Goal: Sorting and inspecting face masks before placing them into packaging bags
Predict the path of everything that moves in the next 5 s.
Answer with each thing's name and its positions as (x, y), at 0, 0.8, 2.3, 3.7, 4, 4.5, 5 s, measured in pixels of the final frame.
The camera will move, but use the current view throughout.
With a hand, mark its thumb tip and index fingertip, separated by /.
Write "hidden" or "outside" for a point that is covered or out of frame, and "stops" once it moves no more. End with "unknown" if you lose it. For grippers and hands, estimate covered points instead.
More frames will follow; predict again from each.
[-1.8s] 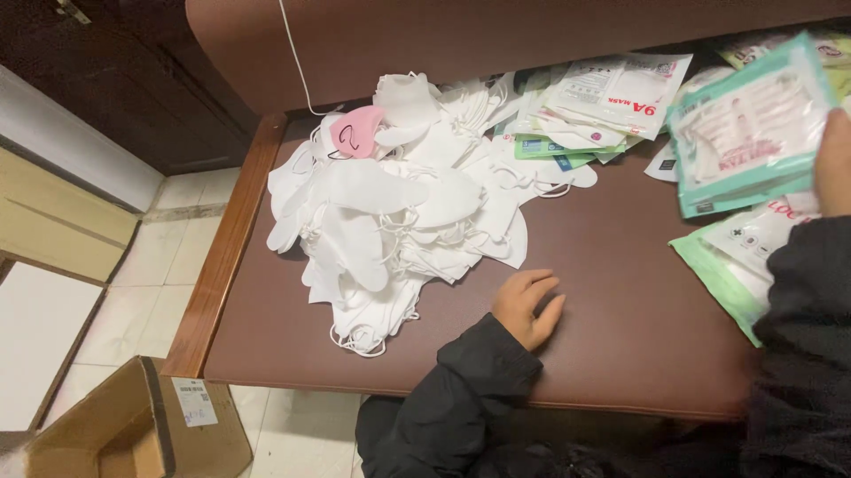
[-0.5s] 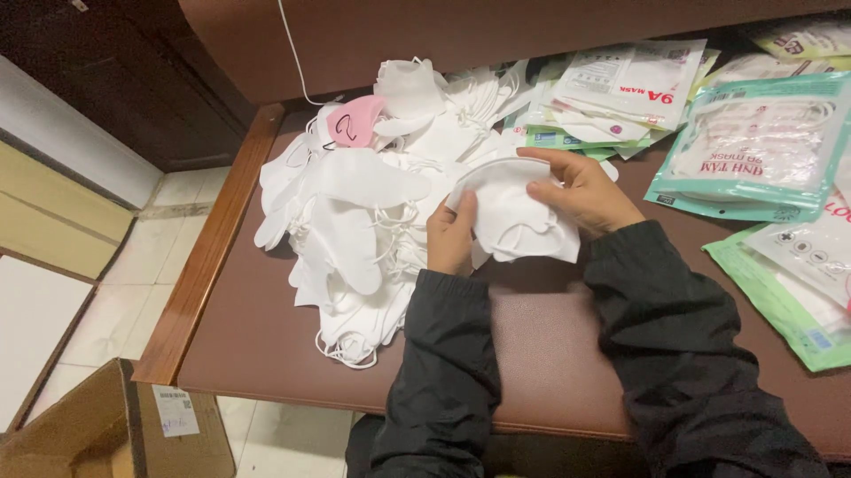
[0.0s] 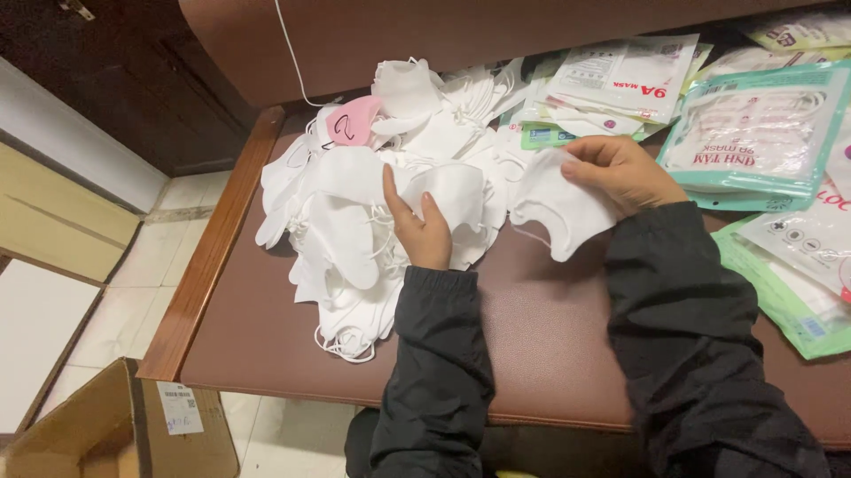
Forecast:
stack of white masks: (449, 199) (456, 201) (475, 208) (461, 195) (460, 194) (443, 193) (447, 192)
white face mask: (561, 203) (458, 192) hidden hidden hidden hidden hidden
left hand: (422, 195)/(380, 167) (415, 201)/(421, 177) (464, 201)/(455, 164) (429, 198)/(429, 180) (427, 197)/(426, 179) (412, 197)/(410, 179) (416, 196)/(414, 179)
right hand: (556, 169)/(552, 153) (515, 211)/(514, 183) (482, 201)/(481, 165) (458, 207)/(465, 196) (462, 195)/(467, 195) (511, 195)/(519, 195) (496, 191)/(516, 172)

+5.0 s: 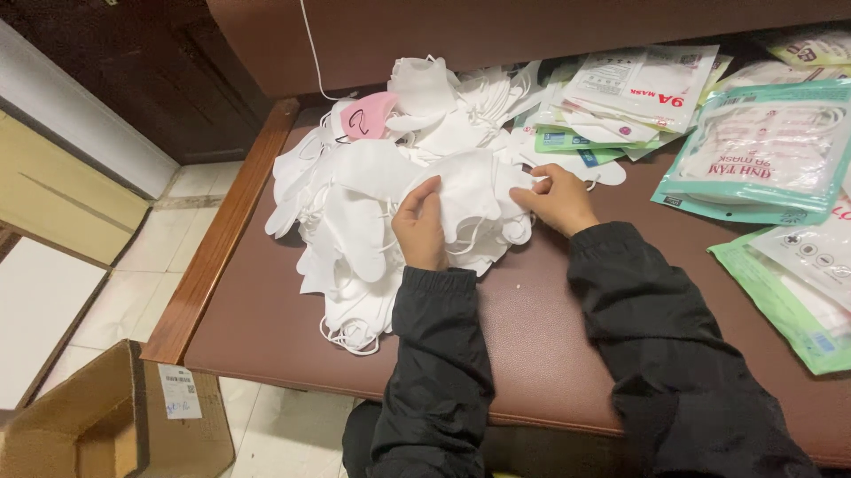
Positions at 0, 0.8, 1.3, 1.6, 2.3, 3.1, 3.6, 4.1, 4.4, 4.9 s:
stack of white masks: (465, 194) (461, 191) (470, 194) (450, 187) (446, 182) (466, 200) (456, 190) (460, 195) (465, 195) (476, 201)
white face mask: (509, 186) (520, 159) (474, 177) (450, 177) hidden hidden hidden hidden hidden hidden
white face mask: hidden hidden hidden hidden (533, 173) (470, 190) (456, 185) hidden hidden hidden
white face mask: hidden hidden hidden hidden hidden hidden hidden (532, 127) (540, 123) (514, 151)
left hand: (434, 196)/(432, 179) (442, 183)/(441, 173) (449, 186)/(446, 177) (415, 197)/(401, 166) (423, 195)/(422, 177) (437, 191)/(423, 178) (421, 196)/(409, 167) (424, 197)/(384, 162) (430, 205)/(434, 172) (442, 211)/(459, 191)
right hand: (513, 195)/(534, 178) (544, 143)/(547, 147) (510, 163)/(516, 160) (500, 230)/(493, 195) (566, 130)/(557, 133) (512, 184)/(514, 170) (519, 191)/(508, 184) (553, 141)/(548, 132) (574, 130)/(580, 89) (540, 182)/(528, 135)

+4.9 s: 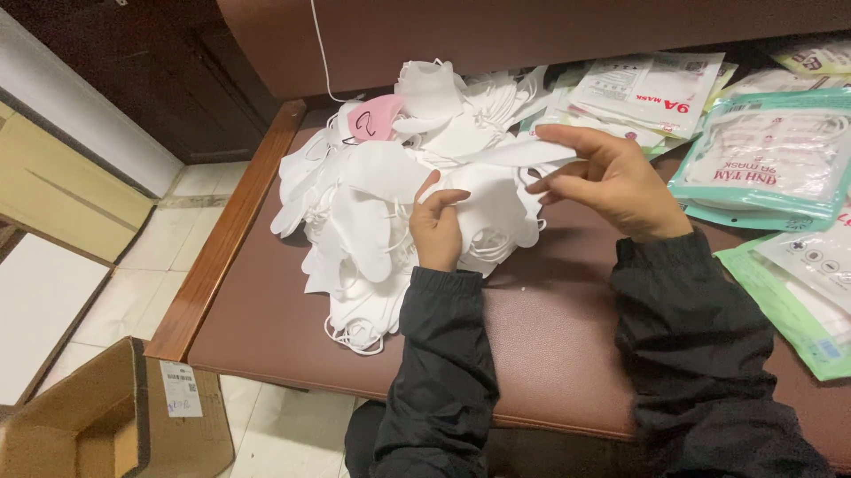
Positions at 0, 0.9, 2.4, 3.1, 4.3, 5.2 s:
stack of white masks: (481, 204) (441, 196) (468, 191) (444, 186) (442, 187) (449, 191)
white face mask: (521, 155) (439, 189) hidden hidden hidden hidden
white face mask: hidden hidden (476, 168) (443, 170) hidden hidden
white face mask: hidden hidden hidden (504, 192) (508, 180) (449, 173)
left hand: (447, 213)/(465, 194) (394, 203)/(393, 201) (417, 187)/(435, 189) (411, 188)/(406, 183) (411, 190)/(405, 184) (423, 189)/(412, 184)
right hand: (547, 185)/(535, 139) (503, 246)/(496, 199) (503, 201)/(485, 188) (515, 218)/(505, 196) (531, 197)/(530, 190) (494, 199)/(495, 192)

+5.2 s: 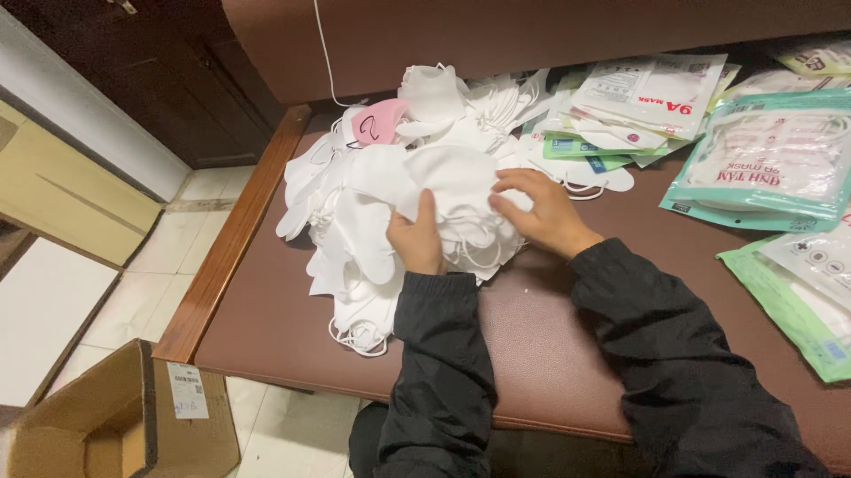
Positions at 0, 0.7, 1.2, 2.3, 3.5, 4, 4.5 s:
stack of white masks: (449, 193) (427, 184) (440, 180) (460, 189) (458, 183) (409, 187) (420, 184)
white face mask: (449, 175) (427, 170) hidden hidden hidden hidden hidden
white face mask: hidden (496, 214) (535, 144) (521, 182) (459, 170) (405, 174) (418, 174)
left hand: (424, 191)/(413, 186) (399, 194)/(386, 193) (415, 192)/(400, 189) (455, 191)/(445, 187) (448, 192)/(436, 192) (381, 193)/(373, 194) (393, 188)/(385, 187)
right hand: (495, 200)/(495, 193) (519, 215)/(503, 209) (570, 139)/(558, 138) (543, 160)/(545, 153) (488, 188)/(487, 187) (522, 226)/(500, 204) (537, 196)/(529, 185)

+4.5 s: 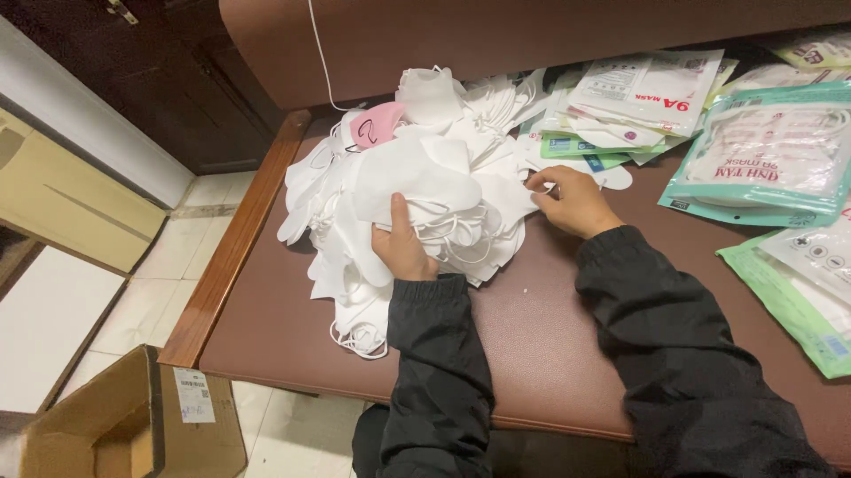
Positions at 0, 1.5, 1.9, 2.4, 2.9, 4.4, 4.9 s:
stack of white masks: (419, 186) (499, 214) (496, 214) (549, 234) (561, 244) (507, 231) (402, 208)
left hand: (391, 190)/(384, 190) (502, 206)/(442, 175) (488, 212)/(442, 168) (533, 275)/(523, 232) (538, 255)/(539, 244) (499, 209)/(472, 176) (389, 215)/(321, 197)
right hand: (537, 195)/(528, 184) (508, 185)/(513, 146) (543, 263)/(513, 204) (558, 244)/(555, 221) (555, 248)/(552, 226) (509, 227)/(503, 225) (466, 227)/(480, 179)

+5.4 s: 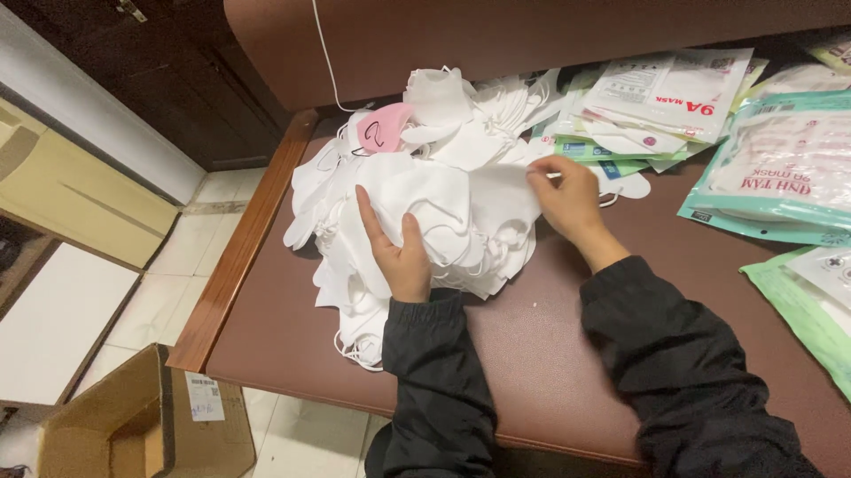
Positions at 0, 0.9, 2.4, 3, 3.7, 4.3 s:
stack of white masks: (423, 212) (473, 222) (434, 211) (437, 200) (400, 192) (433, 198)
white face mask: (503, 197) (476, 204) (431, 201) hidden hidden hidden
white face mask: hidden hidden (520, 158) (442, 180) (393, 176) hidden
white face mask: hidden hidden hidden hidden (502, 167) (433, 184)
left hand: (406, 215)/(353, 188) (454, 213)/(446, 204) (412, 214)/(409, 218) (419, 203)/(411, 205) (381, 211)/(374, 208) (414, 205)/(406, 209)
right hand: (531, 175)/(529, 165) (511, 183)/(519, 178) (553, 155)/(560, 142) (504, 181)/(511, 182) (526, 172)/(541, 157) (499, 187)/(509, 176)

